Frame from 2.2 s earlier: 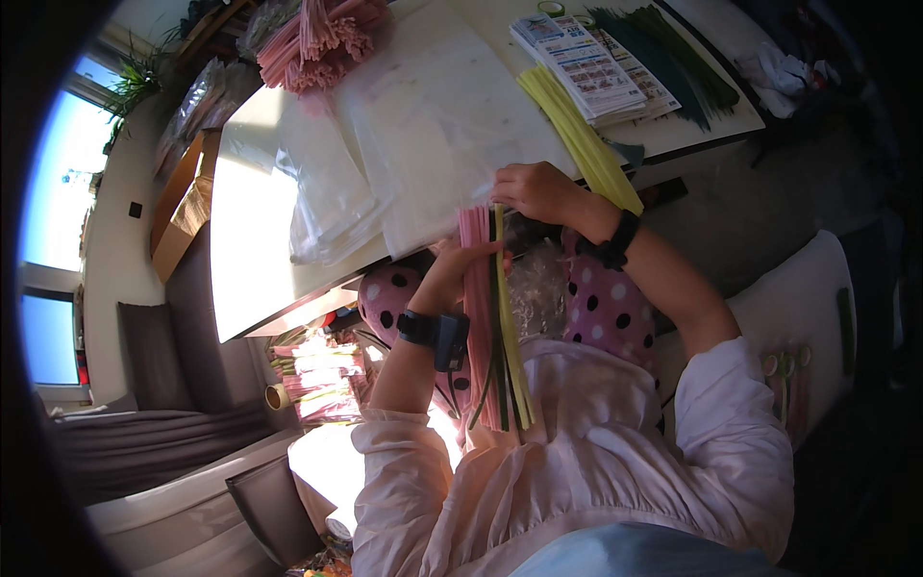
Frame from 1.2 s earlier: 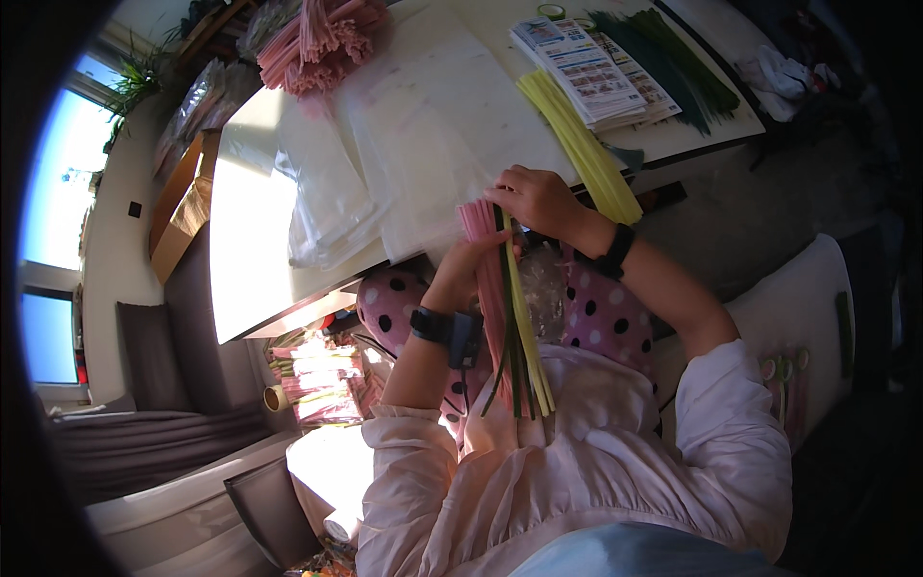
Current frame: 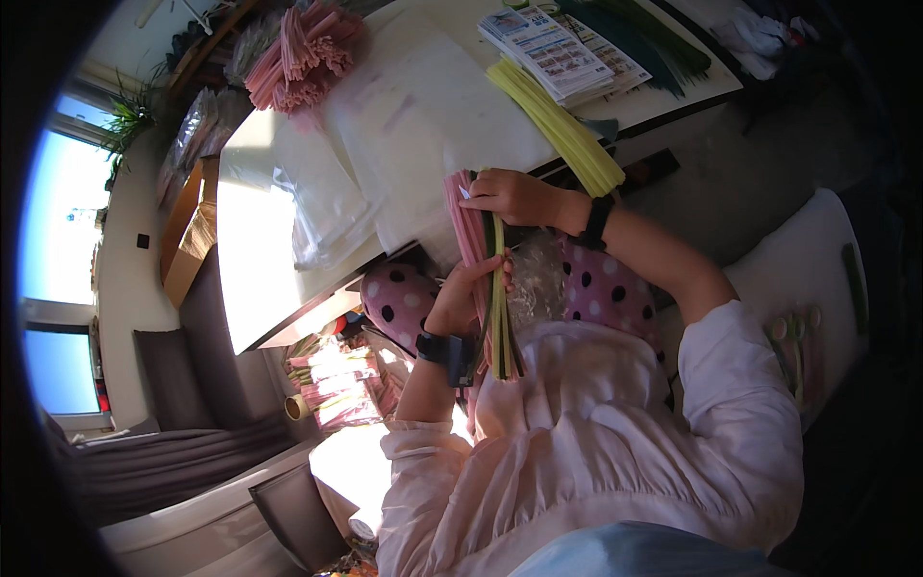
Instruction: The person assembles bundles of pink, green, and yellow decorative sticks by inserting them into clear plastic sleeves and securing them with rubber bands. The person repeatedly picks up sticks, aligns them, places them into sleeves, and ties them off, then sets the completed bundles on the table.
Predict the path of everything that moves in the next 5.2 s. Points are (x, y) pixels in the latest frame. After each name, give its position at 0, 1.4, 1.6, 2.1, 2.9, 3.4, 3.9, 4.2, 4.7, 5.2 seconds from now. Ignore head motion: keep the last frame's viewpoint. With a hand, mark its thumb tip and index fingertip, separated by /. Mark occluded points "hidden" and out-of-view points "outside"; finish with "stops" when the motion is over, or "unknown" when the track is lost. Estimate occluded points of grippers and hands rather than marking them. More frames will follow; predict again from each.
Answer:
bundle of pink, green and yellow pipe cleaners: (485, 274) (491, 228) (489, 230) (481, 223) (467, 156) (469, 142) (479, 145) (474, 142) (466, 137) (473, 127)
clear plastic sleeve: (437, 144) (481, 217) (479, 216) (477, 223) (469, 166) (468, 148) (467, 144) (461, 143) (467, 144) (487, 133)
left hand: (495, 257)/(508, 254) (527, 270)/(539, 263) (524, 272)/(534, 265) (514, 258)/(522, 254) (509, 224)/(490, 170) (511, 210)/(499, 172) (514, 217)/(507, 181) (514, 222)/(509, 182) (501, 213)/(490, 171) (519, 203)/(504, 167)
right hand: (487, 208)/(466, 205) (519, 282)/(514, 281) (534, 273)/(537, 279) (513, 199)/(502, 209) (527, 226)/(524, 240) (541, 193)/(548, 189) (437, 127)/(440, 96) (456, 112)/(470, 89) (528, 229)/(528, 250) (527, 238)/(531, 257)

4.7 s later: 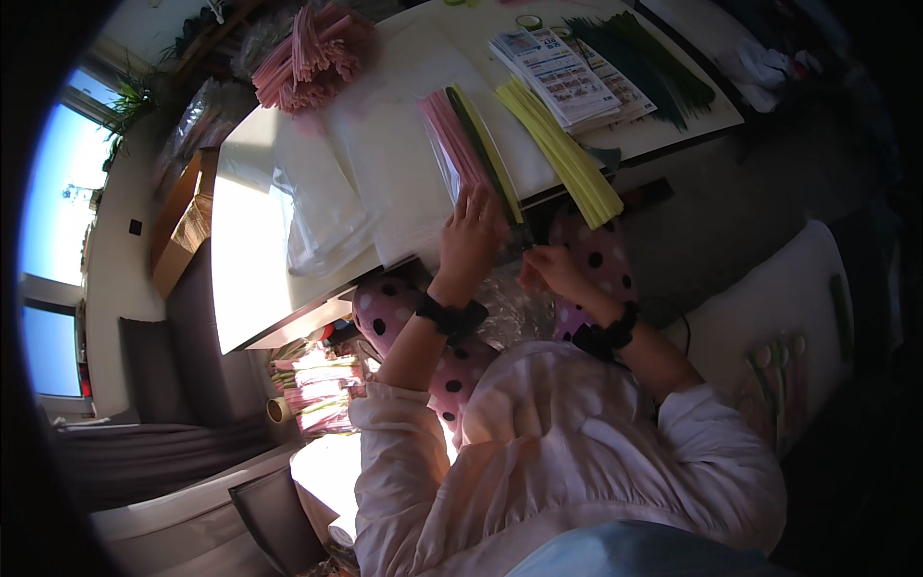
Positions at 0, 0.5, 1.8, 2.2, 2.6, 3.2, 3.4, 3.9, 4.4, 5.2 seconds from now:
bundle of pink, green and yellow pipe cleaners: (470, 156) (478, 146) (454, 173) stops
clear plastic sleeve: (473, 164) (493, 154) (477, 173) (468, 185) (472, 191) (471, 191) (473, 193) (461, 197) stops
thin dark green wire stems: hidden hidden (671, 130) (545, 271) (564, 299) (585, 275) (543, 234) (494, 196) stops
left hand: (500, 234)/(492, 191) (518, 225)/(506, 188) (525, 261)/(512, 221) (521, 237)/(546, 236) (570, 293)/(582, 299) (510, 269)/(517, 279) (508, 273)/(516, 282) (489, 278)/(494, 280) (475, 275)/(494, 282) (479, 273)/(493, 284)
right hand: (525, 251)/(523, 272) (523, 260)/(526, 278) (673, 144)/(672, 153) (602, 332)/(595, 337) (625, 378)/(622, 387) (633, 351)/(628, 362) (585, 279)/(577, 291) (515, 271)/(523, 263) (499, 288)/(503, 278) (499, 287)/(501, 275)

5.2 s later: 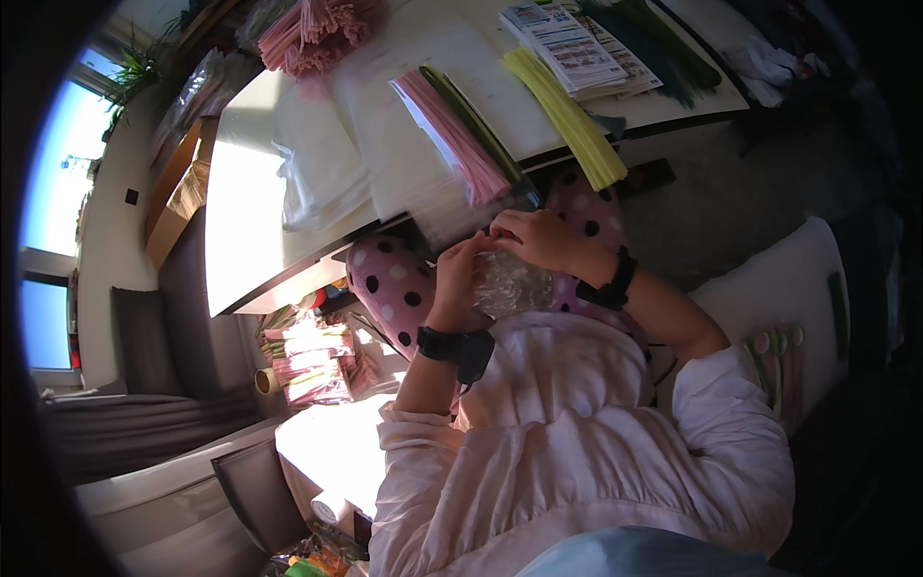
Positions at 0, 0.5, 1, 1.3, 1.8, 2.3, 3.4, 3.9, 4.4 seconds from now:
bundle of pink, green and yellow pipe cleaners: (456, 133) (456, 133) (456, 133) (456, 133) (460, 129) (416, 24) (420, 56) (443, 156) (442, 158)
clear plastic sleeve: (461, 147) (463, 148) (466, 145) (471, 145) (473, 136) (413, 11) (421, 51) (440, 161) (439, 163)
left hand: (478, 232)/(492, 244) (482, 229)/(493, 237) (482, 230)/(488, 235) (461, 226)/(458, 219) (484, 205)/(486, 198) outside (363, 76)/(380, 65) (469, 230)/(477, 225) (459, 232)/(468, 233)
right hand: (498, 245)/(501, 234) (502, 244)/(503, 234) (633, 224)/(632, 224) (600, 298)/(599, 285) (558, 225)/(556, 204) outside (451, 26)/(429, 41) (505, 198)/(502, 204) (511, 194)/(503, 213)

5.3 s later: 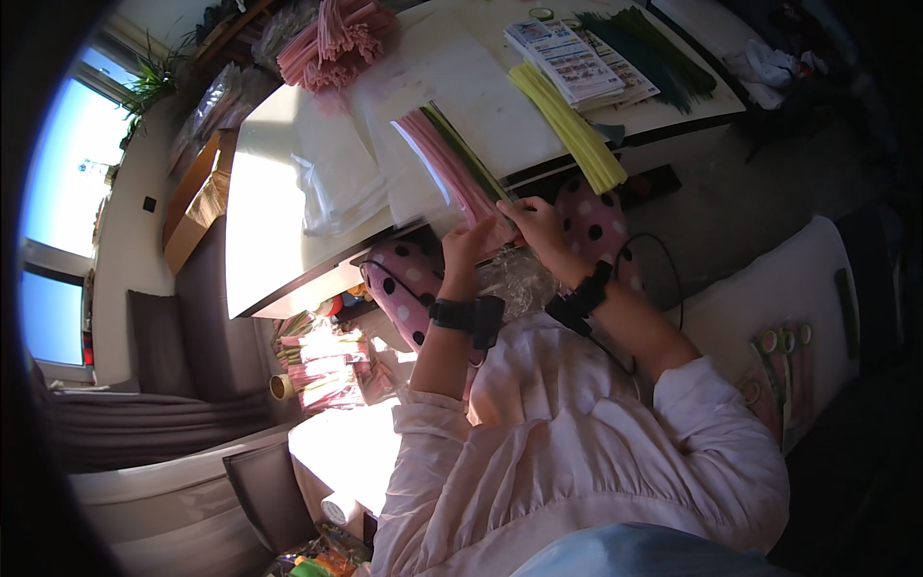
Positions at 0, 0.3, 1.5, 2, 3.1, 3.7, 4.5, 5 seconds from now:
bundle of pink pipe cleaners: hidden hidden hidden (328, 25) (385, 82) (492, 241) (524, 202) (516, 210)
pile of dark green pipe cleaners: (666, 50) (666, 50) (666, 50) (666, 50) (666, 50) (666, 50) (663, 43) (658, 24)
left hand: (487, 217)/(489, 224) (471, 212)/(482, 223) (274, 88)/(248, 94) (345, 29)/(314, 40) (382, 139)/(371, 114) (501, 224)/(505, 186) (521, 173)/(524, 172) (517, 185)/(518, 183)
right hand: (510, 199)/(513, 221) (509, 192)/(513, 210) (472, 207)/(465, 181) (481, 213)/(469, 180) (477, 175)/(463, 141) (498, 301)/(507, 307) (667, 71)/(684, 54) (671, 58)/(680, 45)

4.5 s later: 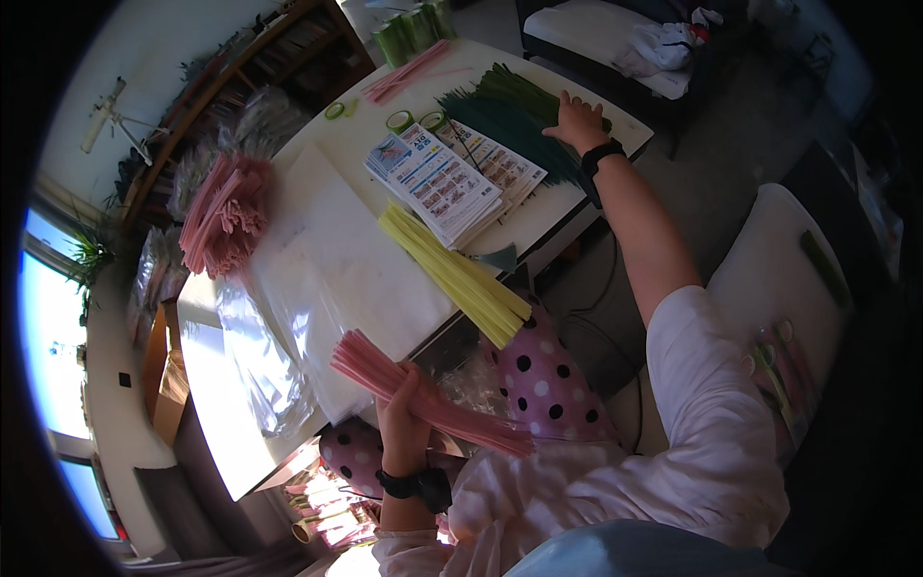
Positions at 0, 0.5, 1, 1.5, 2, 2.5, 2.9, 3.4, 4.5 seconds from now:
bundle of pink pipe cleaners: (423, 400) (422, 401) (426, 419) (431, 418) (392, 381) (362, 411) (368, 420) (384, 418) (377, 408)
pile of dark green pipe cleaners: (537, 98) (523, 81) (471, 149) (493, 164) stops
small bunch of dark green pipe cleaners: hidden hidden hidden hidden (422, 154) (395, 350) (394, 387) (398, 391) (399, 396)
left hand: (410, 372)/(414, 365) (414, 376)/(416, 370) (417, 389)/(417, 384) (419, 389)/(421, 383) (374, 348)/(384, 338) (346, 387)/(344, 365) (369, 399)/(363, 376) (367, 388)/(368, 375) (351, 369)/(365, 358)
right hand: (552, 127)/(566, 96) (551, 113)/(558, 89) (507, 175)/(517, 158) (511, 145)/(520, 144) (461, 202)/(448, 209) (472, 408)/(463, 399) (475, 423)/(465, 416) (484, 417)/(471, 403) (474, 278)/(478, 271)

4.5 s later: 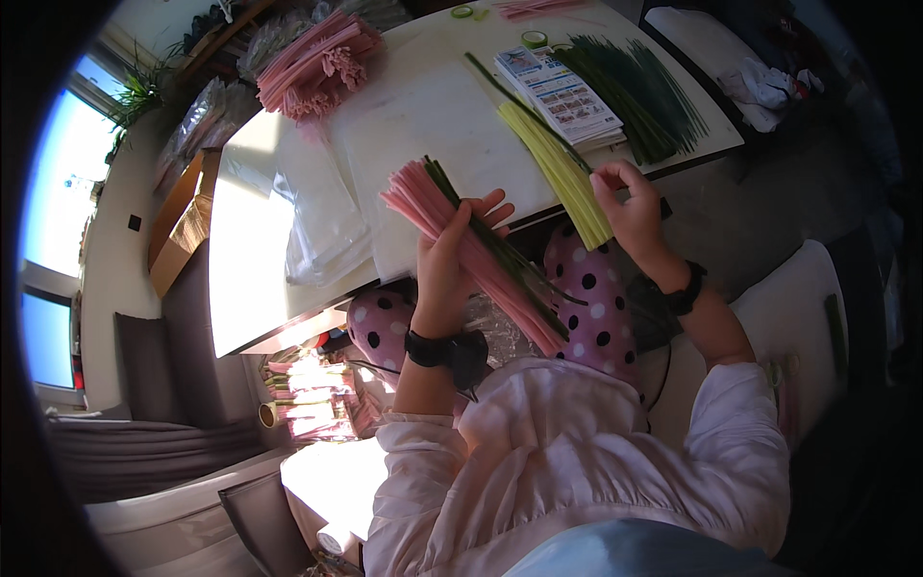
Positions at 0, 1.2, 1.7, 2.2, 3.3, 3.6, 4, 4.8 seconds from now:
bundle of pink pipe cleaners: (470, 257) (440, 315) (498, 271) (497, 251) (510, 309) (509, 312) (499, 296) (350, 359)
small bunch of dark green pipe cleaners: (499, 251) (460, 305) (522, 269) (522, 241) (543, 284) (540, 289) (519, 271) (373, 351)
small bunch of yellow pipe cleaners: hidden (554, 159) (548, 115) (602, 149) (569, 301) (568, 318) (550, 310) (372, 358)
single yellow pipe cleaner: hidden hidden hidden hidden hidden (584, 264) (569, 252) (599, 125)
left hand: (463, 207)/(478, 203) (436, 272)/(443, 261) (503, 221)/(511, 214) (508, 213)/(515, 203) (564, 313)/(545, 294) (564, 318)/(546, 291) (541, 292)/(521, 267) (321, 321)/(321, 313)
right hand: (598, 174)/(601, 170) (561, 174)/(567, 172) (566, 153)/(572, 155) (606, 231)/(605, 219) (569, 297)/(571, 283) (567, 292)/(568, 286) (552, 281)/(548, 273) (583, 56)/(587, 57)

